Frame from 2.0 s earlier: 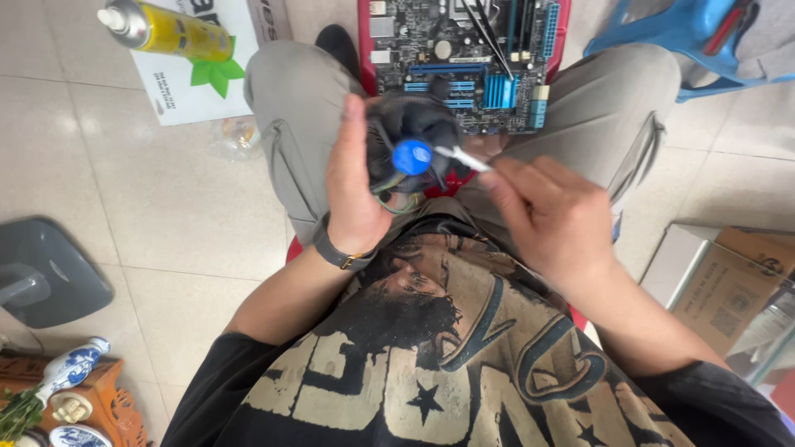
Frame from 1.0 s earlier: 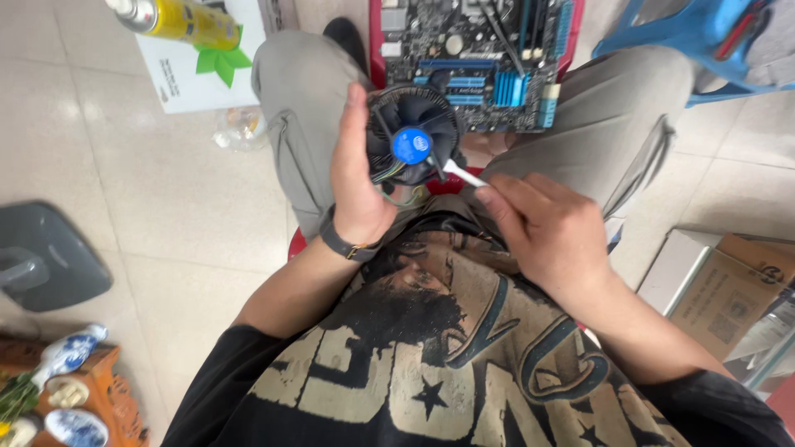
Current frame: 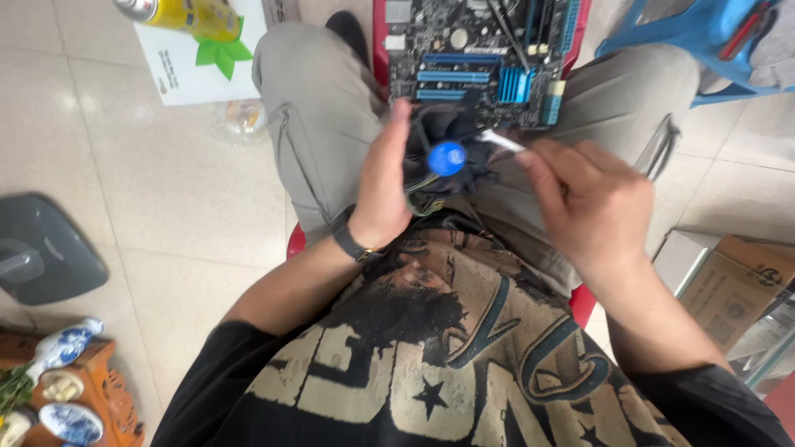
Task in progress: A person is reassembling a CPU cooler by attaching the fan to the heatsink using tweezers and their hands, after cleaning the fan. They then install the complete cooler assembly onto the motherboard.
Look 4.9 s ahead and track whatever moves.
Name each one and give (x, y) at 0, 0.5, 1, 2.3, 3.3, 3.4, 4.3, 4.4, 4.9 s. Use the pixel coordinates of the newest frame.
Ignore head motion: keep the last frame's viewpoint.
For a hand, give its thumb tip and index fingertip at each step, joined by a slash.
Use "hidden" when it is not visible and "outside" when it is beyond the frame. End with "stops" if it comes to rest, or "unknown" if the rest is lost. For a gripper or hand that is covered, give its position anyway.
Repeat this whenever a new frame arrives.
black Intel CPU cooler fan: (445, 149) (432, 147) (420, 131) (432, 121) (422, 111) (419, 108) (404, 106) (401, 105) (428, 89)
white toothbrush: (520, 150) (509, 167) (507, 182) (469, 190) (499, 169) (499, 167) (466, 155) (464, 157) (497, 137)
left hand: (409, 150)/(407, 110) (384, 101)/(444, 111) (378, 101)/(388, 70) (362, 109)/(383, 81) (355, 106)/(414, 74) (352, 106)/(408, 78) (333, 126)/(375, 80) (330, 126)/(372, 80) (351, 85)/(419, 53)
right hand: (527, 157)/(532, 157) (513, 181)/(518, 173) (515, 193)/(520, 182) (475, 198)/(480, 193) (508, 180)/(514, 178) (508, 178)/(514, 173) (471, 170)/(462, 164) (469, 171)/(458, 168) (505, 150)/(496, 136)

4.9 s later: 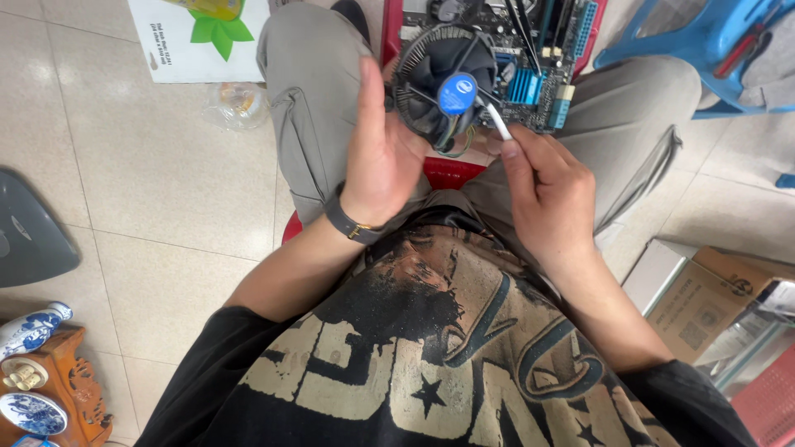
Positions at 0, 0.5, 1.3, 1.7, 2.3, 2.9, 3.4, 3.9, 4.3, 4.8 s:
black Intel CPU cooler fan: (447, 84) (429, 77) (427, 61) (430, 68) (452, 76) (444, 103) (456, 121) (451, 124) (412, 94) (431, 83)
white toothbrush: (508, 138) (468, 167) (468, 154) (468, 150) (488, 142) (482, 163) (493, 173) (497, 177) (607, 160) (491, 182)
left hand: (371, 73)/(440, 47) (355, 65)/(430, 48) (352, 56)/(422, 24) (364, 47)/(437, 50) (392, 80)/(420, 38) (421, 139)/(413, 67) (427, 138)/(444, 63) (430, 144)/(437, 67) (409, 131)/(376, 30) (430, 132)/(389, 64)
right hand: (515, 152)/(507, 137) (475, 183)/(469, 160) (470, 170)/(458, 157) (473, 162)/(472, 145) (490, 155)/(494, 140) (478, 177)/(490, 157) (494, 184)/(500, 167) (491, 194)/(508, 172) (613, 173)/(608, 167) (504, 209)/(493, 181)

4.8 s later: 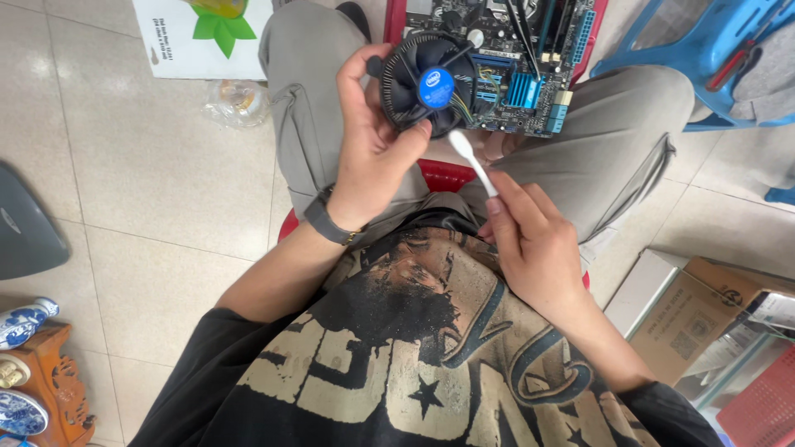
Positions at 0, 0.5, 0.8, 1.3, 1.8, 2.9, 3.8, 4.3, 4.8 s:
black Intel CPU cooler fan: (430, 84) (435, 84) (432, 81) (423, 101) (440, 81) (420, 98) (426, 109) (413, 91) (428, 105)
white toothbrush: (487, 184) (477, 156) (476, 150) (468, 162) (485, 134) (476, 173) (490, 175) (472, 191) (489, 160)
left hand: (428, 133)/(390, 65) (441, 128)/(385, 51) (399, 67)/(411, 29) (370, 79)/(402, 47) (380, 68)/(411, 46) (381, 81)/(402, 50) (387, 75)/(421, 60) (365, 58)/(400, 42) (396, 80)/(422, 61)
right hand: (500, 211)/(490, 183) (480, 183)/(486, 141) (478, 171)/(480, 130) (471, 183)/(467, 143) (491, 158)/(493, 118) (485, 203)/(479, 158) (499, 197)/(483, 159) (486, 218)/(463, 180) (501, 189)/(489, 151)

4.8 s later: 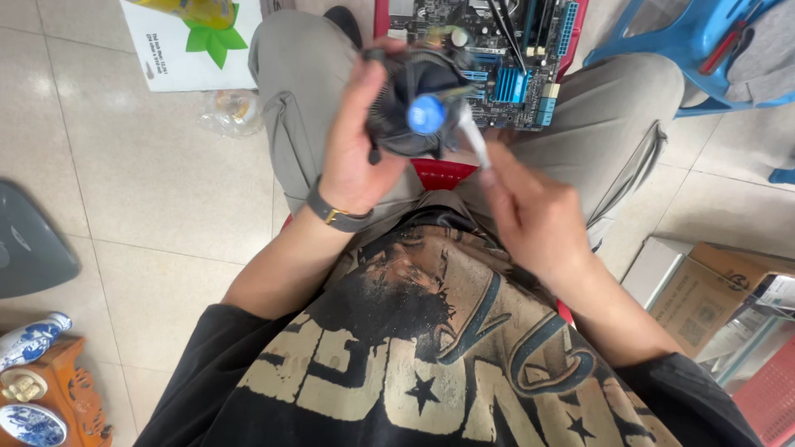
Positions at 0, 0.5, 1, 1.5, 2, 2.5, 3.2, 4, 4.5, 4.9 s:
black Intel CPU cooler fan: (416, 103) (398, 80) (425, 57) (417, 62) (437, 81) (395, 52) (398, 50) (397, 38) (392, 38) (361, 10)
white toothbrush: (482, 155) (467, 169) (488, 147) (481, 135) (501, 120) (476, 177) (443, 159) (441, 143) (451, 153) (428, 177)
left hand: (382, 81)/(408, 60) (345, 48)/(384, 29) (376, 16)/outside (370, 26)/(406, 6) (397, 43)/(431, 23) (336, 22)/outside (348, 40)/outside (346, 36)/outside (364, 56)/(355, 2) (314, 37)/outside
right hand: (495, 183)/(481, 146) (484, 197)/(470, 161) (500, 171)/(485, 154) (493, 161)/(482, 122) (505, 141)/(488, 143) (489, 212)/(473, 176) (452, 190)/(444, 156) (451, 170)/(444, 135) (459, 156)/(429, 144) (447, 198)/(408, 187)

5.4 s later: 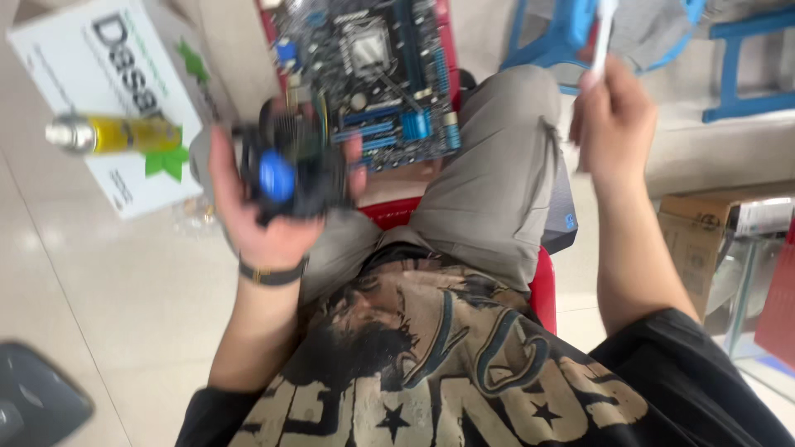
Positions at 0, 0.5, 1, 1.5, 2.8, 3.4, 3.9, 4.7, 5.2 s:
black Intel CPU cooler fan: (288, 166) (390, 214) (387, 245) (380, 256) (376, 255) (333, 130) (338, 4) outside (312, 15)
white toothbrush: (600, 56) (642, 55) (608, 51) stops
metal tweezers: (388, 81) (388, 81) (388, 81) (376, 86) (301, 90) stops
left hand: (216, 145)/(281, 117) (363, 176)/(406, 172) (372, 204)/(426, 212) (387, 215)/(425, 232) (366, 223)/(396, 211) (314, 89)/(339, 100) outside outside outside/(272, 7)
right hand: (593, 84)/(577, 68) (628, 74)/(632, 62) (553, 100)/(556, 82) (390, 114)/(401, 103) (433, 206)/(407, 214) (482, 50)/(483, 45) outside outside outside

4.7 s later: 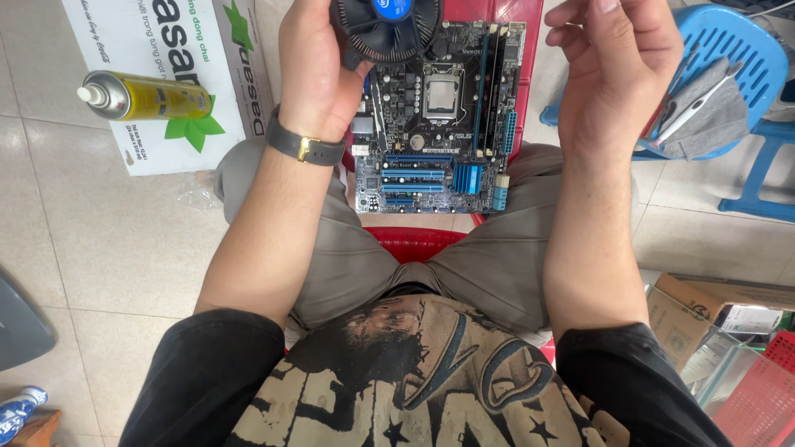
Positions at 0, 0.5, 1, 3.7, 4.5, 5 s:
black Intel CPU cooler fan: (388, 17) (409, 44) (447, 69) (468, 56) (404, 38) (440, 66)
left hand: outside/(344, 6) (365, 6)/(365, 26) (415, 25)/(419, 38) unknown
right hand: (602, 7)/outside (545, 16)/(532, 41) (469, 75)/(509, 73) (452, 111)/outside outside/(683, 10) outside

